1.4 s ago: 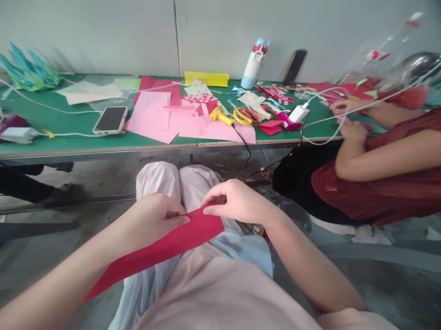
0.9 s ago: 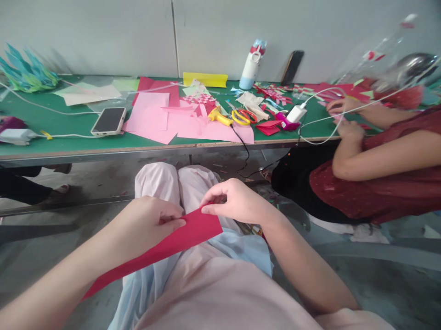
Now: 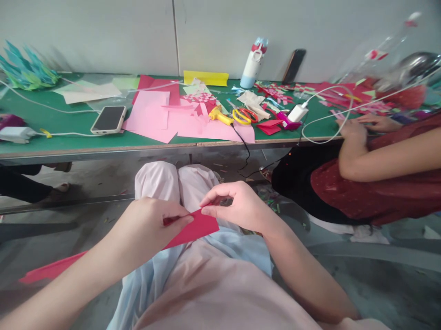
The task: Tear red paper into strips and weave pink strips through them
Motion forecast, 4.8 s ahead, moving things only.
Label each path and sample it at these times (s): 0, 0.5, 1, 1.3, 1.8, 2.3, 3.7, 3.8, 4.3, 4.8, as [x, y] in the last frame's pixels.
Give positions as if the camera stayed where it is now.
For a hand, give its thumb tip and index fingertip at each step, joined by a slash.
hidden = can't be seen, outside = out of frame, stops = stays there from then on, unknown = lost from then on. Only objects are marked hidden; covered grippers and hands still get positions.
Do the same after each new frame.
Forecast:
folded red paper sheet: [170, 240] [163, 250] [164, 254] [164, 253] [168, 252] [179, 193] [152, 134] [152, 135] [154, 135] [155, 132]
left hand: [188, 218]/[189, 228] [191, 213]/[191, 224] [195, 214]/[194, 227] [198, 213]/[196, 222] [196, 218]/[194, 227] [175, 174]/[178, 164] [180, 143]/[176, 130] [180, 143]/[176, 131] [179, 142]/[181, 129] [180, 142]/[184, 121]
right hand: [203, 211]/[201, 210] [201, 212]/[199, 210] [200, 206]/[201, 210] [198, 208]/[199, 210] [200, 211]/[201, 211] [201, 169]/[201, 174] [191, 129]/[190, 125] [184, 136]/[186, 128] [186, 140]/[188, 130] [191, 139]/[192, 130]

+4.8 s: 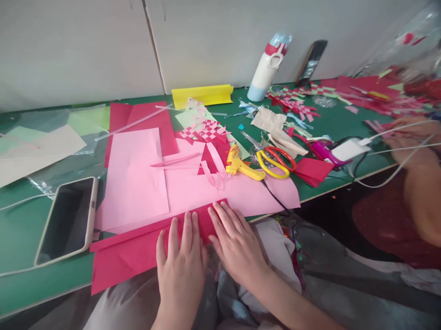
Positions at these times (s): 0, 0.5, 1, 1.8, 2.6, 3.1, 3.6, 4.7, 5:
folded red paper sheet: [153, 247] [162, 244] [147, 251] [163, 243] [154, 248] [161, 247] [146, 280] outside outside
left hand: [196, 244]/[198, 213] [214, 237]/[217, 216] [191, 243]/[181, 220] [121, 269]/[102, 250] [119, 270]/[101, 252] [105, 274]/[90, 254] [47, 328]/[64, 304] outside unknown
right hand: [213, 235]/[209, 211] [222, 228]/[217, 207] [220, 228]/[216, 207] [218, 230]/[215, 208] [189, 225]/[187, 215] [160, 233]/[158, 226] [162, 257]/[159, 252] outside outside

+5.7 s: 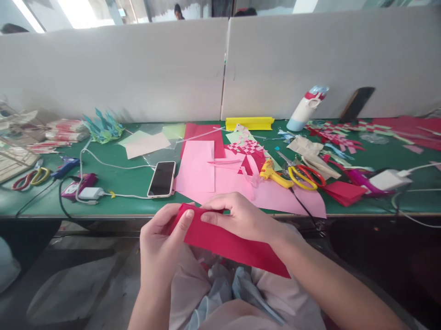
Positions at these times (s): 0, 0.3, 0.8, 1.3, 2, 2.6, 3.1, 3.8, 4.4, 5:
folded red paper sheet: [229, 242] [229, 243] [233, 244] [237, 239] [240, 238] [241, 237] [242, 238] [244, 231] [244, 234] [245, 237]
left hand: [192, 210]/[192, 209] [194, 208]/[193, 208] [192, 206]/[194, 207] [196, 210]/[196, 213] [198, 213]/[196, 218] [199, 215]/[198, 216] [198, 215]/[198, 217] [194, 216]/[191, 217] [192, 219]/[190, 221] [205, 221]/[205, 225]
right hand: [200, 219]/[195, 222] [201, 219]/[201, 224] [203, 216]/[204, 224] [207, 215]/[208, 221] [210, 214]/[202, 213] [210, 213]/[206, 217] [212, 214]/[207, 219] [220, 215]/[214, 211] [219, 218]/[215, 219] [223, 224]/[216, 215]

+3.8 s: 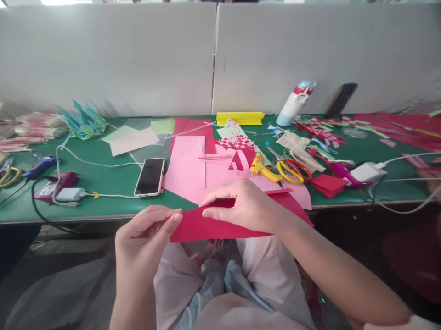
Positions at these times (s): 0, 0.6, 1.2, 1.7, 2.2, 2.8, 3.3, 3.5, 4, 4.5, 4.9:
folded red paper sheet: [230, 228] [230, 231] [231, 234] [228, 231] [228, 232] [229, 231] [232, 233] [231, 231] [236, 236] [234, 236] [228, 233]
left hand: [178, 216]/[175, 217] [176, 219]/[173, 221] [190, 220]/[190, 224] [187, 224]/[186, 226] [185, 227]/[185, 226] [190, 219]/[191, 222] [203, 217]/[204, 225] [200, 218]/[200, 224] [203, 216]/[206, 222] [201, 219]/[201, 229] [193, 219]/[193, 227]
right hand: [205, 213]/[200, 209] [205, 216]/[201, 218] [209, 223]/[202, 213] [214, 220]/[209, 216] [212, 219]/[207, 216] [212, 216]/[209, 218] [213, 219]/[210, 217] [221, 217]/[215, 214] [218, 220]/[212, 216] [221, 223]/[213, 220] [232, 234]/[221, 213]

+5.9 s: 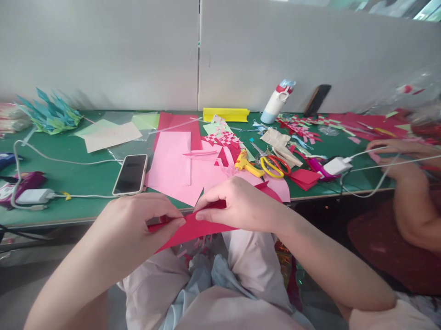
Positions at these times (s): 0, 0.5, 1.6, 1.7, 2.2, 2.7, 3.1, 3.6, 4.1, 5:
folded red paper sheet: [205, 226] [203, 225] [204, 223] [203, 223] [201, 225] [200, 225] [194, 229] [189, 231] [184, 236] [190, 239]
left hand: [178, 220]/[177, 230] [179, 218]/[179, 228] [181, 216]/[186, 221] [187, 215]/[191, 219] [190, 213]/[194, 218] [186, 214]/[187, 219] [190, 214]/[195, 220] [188, 215]/[189, 221] [191, 215]/[194, 220] [196, 216]/[199, 222]
right hand: [199, 216]/[194, 216] [202, 213]/[197, 217] [209, 210]/[206, 213] [208, 211]/[205, 214] [204, 211]/[201, 215] [209, 210]/[207, 213] [205, 213]/[202, 218] [210, 211]/[206, 214] [209, 216]/[204, 215] [213, 211]/[206, 217]

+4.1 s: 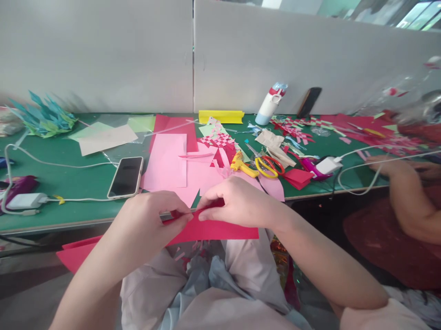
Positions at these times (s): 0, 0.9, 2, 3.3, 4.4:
folded red paper sheet: [178, 237] [183, 239] [177, 243] [113, 244] [172, 254]
left hand: [184, 216]/[188, 221] [189, 216]/[192, 222] [192, 216]/[196, 221] [191, 215]/[196, 219] [199, 211]/[200, 214]
right hand: [202, 216]/[198, 215] [206, 211]/[200, 217] [209, 213]/[204, 217] [208, 210]/[203, 214] [210, 207]/[206, 207]

